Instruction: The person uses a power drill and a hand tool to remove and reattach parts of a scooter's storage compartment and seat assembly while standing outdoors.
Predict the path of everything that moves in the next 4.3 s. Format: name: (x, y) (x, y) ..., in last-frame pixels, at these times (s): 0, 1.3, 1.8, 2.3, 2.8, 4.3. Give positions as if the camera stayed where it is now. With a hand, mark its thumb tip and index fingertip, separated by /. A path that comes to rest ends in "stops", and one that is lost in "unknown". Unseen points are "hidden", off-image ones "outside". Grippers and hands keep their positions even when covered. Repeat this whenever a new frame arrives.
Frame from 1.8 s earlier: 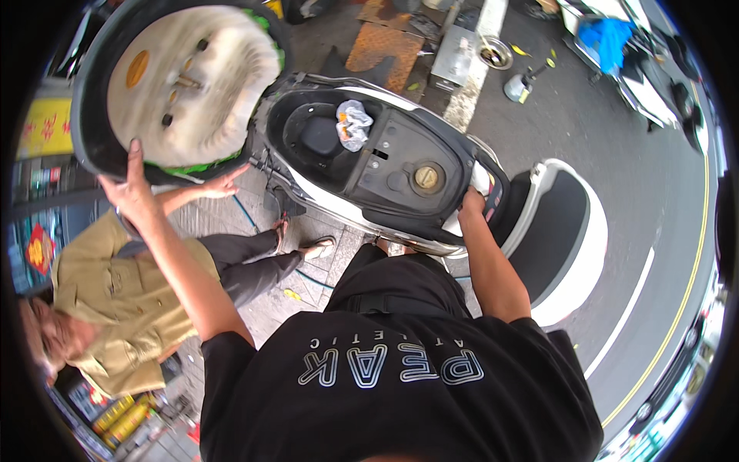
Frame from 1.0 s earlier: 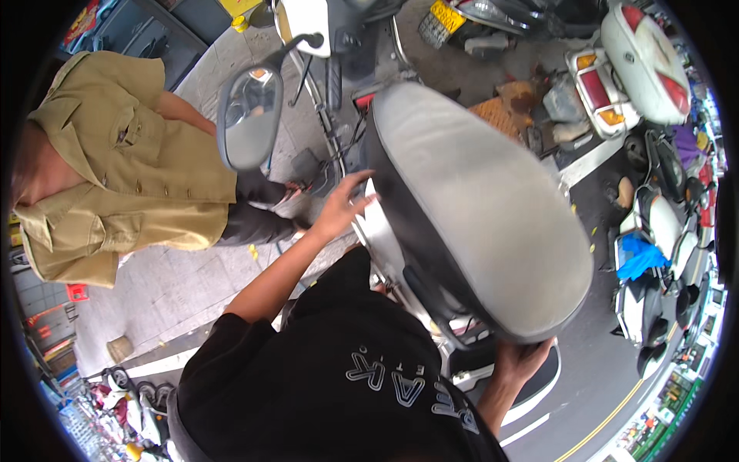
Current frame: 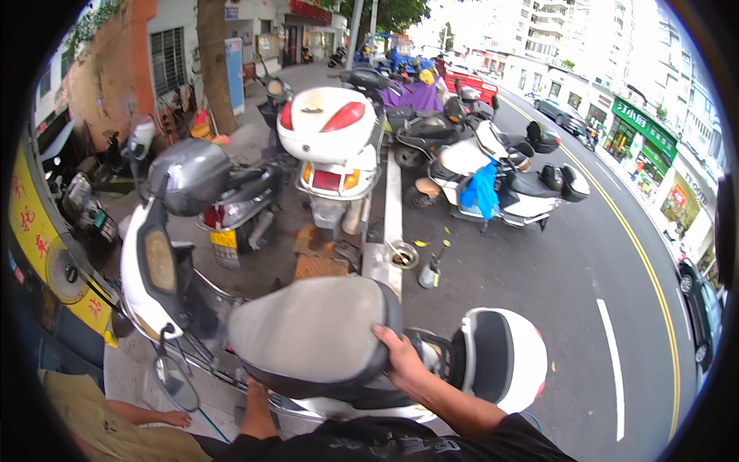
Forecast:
grey padded scooter seat: (314, 333) (174, 285) (168, 264) (169, 268) (171, 284) (181, 271)
left hand: (253, 360)/(262, 354) (226, 356)/(238, 354) (215, 354)/(217, 355) (217, 354)/(222, 353) (219, 356)/(229, 354) (223, 355)/(220, 360)
right hand: (380, 330)/(374, 332) (197, 243)/(206, 250) (376, 367)/(381, 360) (354, 355)/(357, 353) (429, 345)/(433, 350) (426, 337)/(436, 340)

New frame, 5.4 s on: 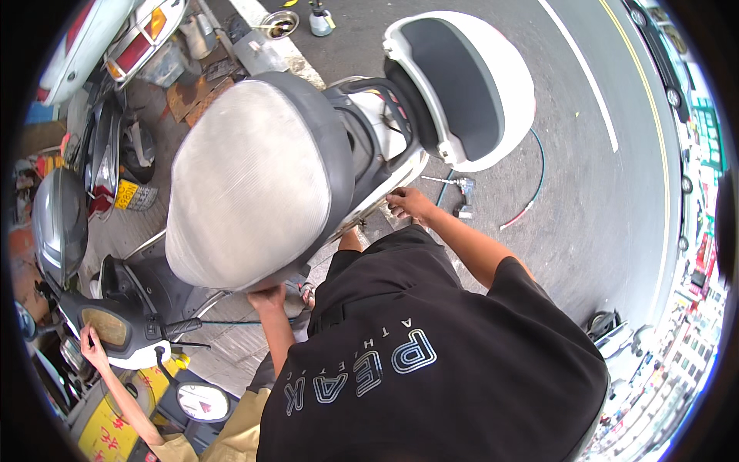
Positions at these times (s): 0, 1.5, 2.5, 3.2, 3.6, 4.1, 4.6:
grey padded scooter seat: (256, 179) hidden (286, 182) stops
large blue-black impact wrench: (464, 194) (464, 195) (522, 233) (489, 215) (487, 206) (504, 203) (473, 198)
metal socket extension bar: (435, 179) (455, 189) (516, 256) (435, 207) (389, 186) (422, 174) hidden
left hand: (247, 273)/(253, 260) (431, 198)/(430, 194) (480, 246)/(464, 239) (442, 212)/(435, 203) (442, 196)/(439, 186) (455, 188)/(460, 179) (424, 184)/(430, 170)
right hand: (390, 196)/(390, 200) (459, 201)/(466, 197) (507, 241)/(504, 228) (485, 222)/(485, 207) (480, 223)/(477, 196) (489, 220)/(486, 202) (462, 205)/(462, 177)

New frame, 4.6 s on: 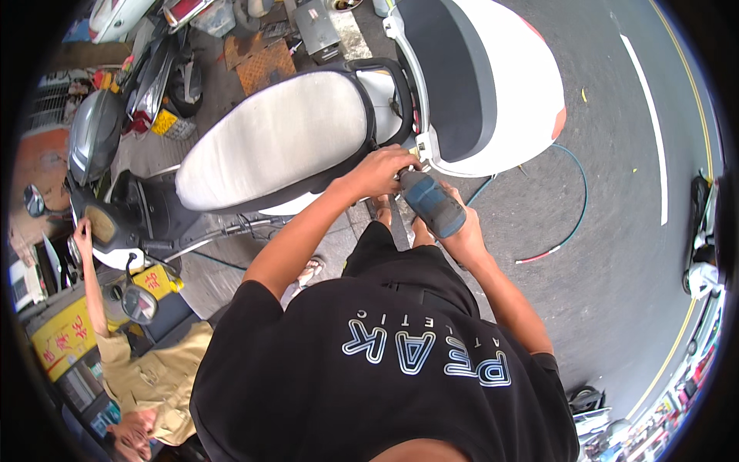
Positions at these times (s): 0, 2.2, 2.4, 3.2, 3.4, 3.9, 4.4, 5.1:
grey padded scooter seat: (275, 139) hidden (149, 111) stops
large blue-black impact wrench: (434, 208) (444, 149) (441, 154) (431, 156) (434, 158) (454, 159) (495, 248) (449, 232)
metal socket extension bar: hidden (364, 129) (360, 130) (361, 125) (361, 123) (371, 121) (443, 185) (443, 197)
right hand: (431, 216)/(443, 181) (403, 144)/(410, 142) (399, 145)/(409, 140) (401, 152)/(412, 147) (399, 152)/(415, 143) (417, 150)/(424, 143) (492, 247)/(488, 230) (452, 224)/(449, 226)

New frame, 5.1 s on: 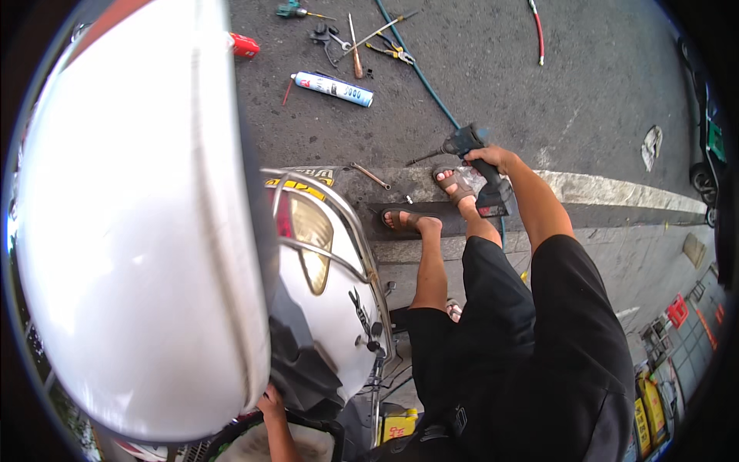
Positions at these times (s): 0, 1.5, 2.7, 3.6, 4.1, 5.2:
grey padded scooter seat: (283, 441) (283, 441) (304, 426) outside outside outside
black plastic storage compartment: (252, 454) (252, 454) (300, 348) (296, 339) (297, 343) (265, 390)
large blue-black impact wrench: (477, 162) hidden (436, 152) stops
left hand: (267, 377)/(254, 365) (257, 367)/(235, 352) outside outside outside unknown
right hand: (467, 158)/(468, 161) outside (231, 297)/(242, 260) (212, 296)/(232, 267) (215, 310)/(234, 278) (157, 394)/(164, 360)

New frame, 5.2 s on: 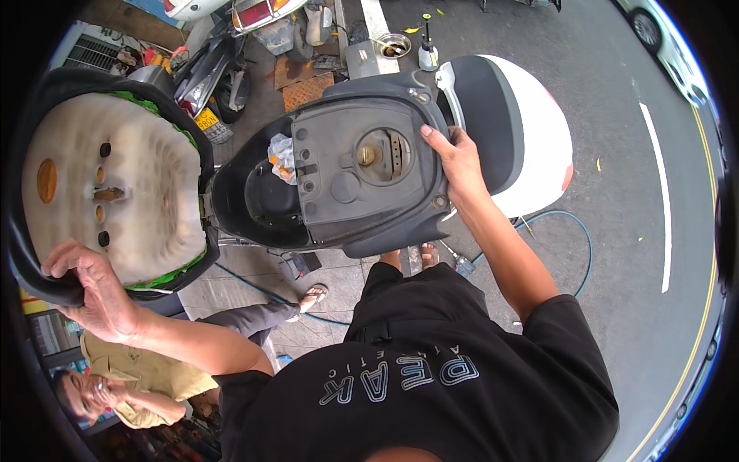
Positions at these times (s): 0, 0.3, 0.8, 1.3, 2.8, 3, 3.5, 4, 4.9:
grey padded scooter seat: (113, 185) (101, 121) (100, 106) (142, 100) (368, 224) (343, 217) stops
black plastic storage compartment: (329, 173) (335, 175) (345, 196) (357, 218) (335, 220) (346, 212) stops
right hand: (426, 128)/(430, 131) (442, 113)/(444, 122) (439, 115)/(452, 129) (449, 199)/(469, 215) (397, 290)/(406, 294) (274, 240)/(290, 243) (221, 252)/(231, 256) (175, 217)/(181, 215) (156, 226)/(165, 224)

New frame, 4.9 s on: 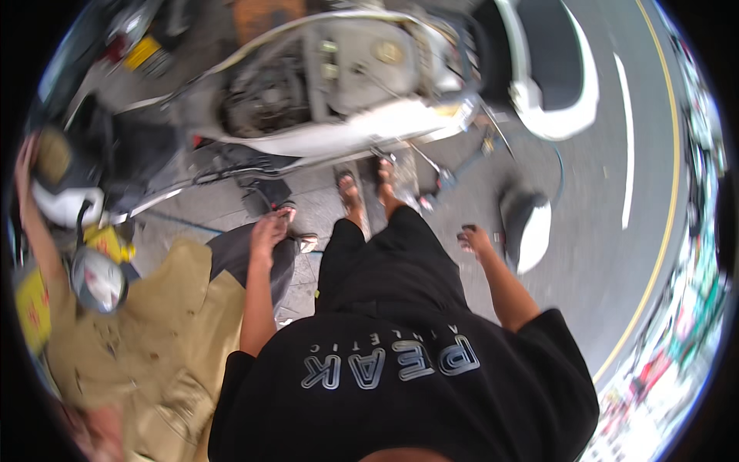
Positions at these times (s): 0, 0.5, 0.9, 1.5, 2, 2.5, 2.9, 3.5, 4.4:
small teal cordless drill: (520, 85) (520, 85) (520, 85) (520, 85) (520, 85) (520, 85) (512, 84) (530, 110) (571, 39)
left hand: (275, 220)/(278, 217) (322, 206)/(328, 205) (387, 233)/(385, 232) (462, 147)/(449, 139) (531, 102)/(506, 87) (566, 108)/(536, 108) (583, 105)/(553, 111) (568, 151)/(523, 154) (568, 108)/(541, 122)
right hand: (462, 231)/(460, 226) (467, 281)/(465, 275) (496, 298)/(494, 293) (524, 258)/(520, 255) (572, 185)/(568, 185) (529, 110)/(527, 108) (517, 93)/(516, 85) (529, 119)/(528, 117) (577, 43)/(576, 52)

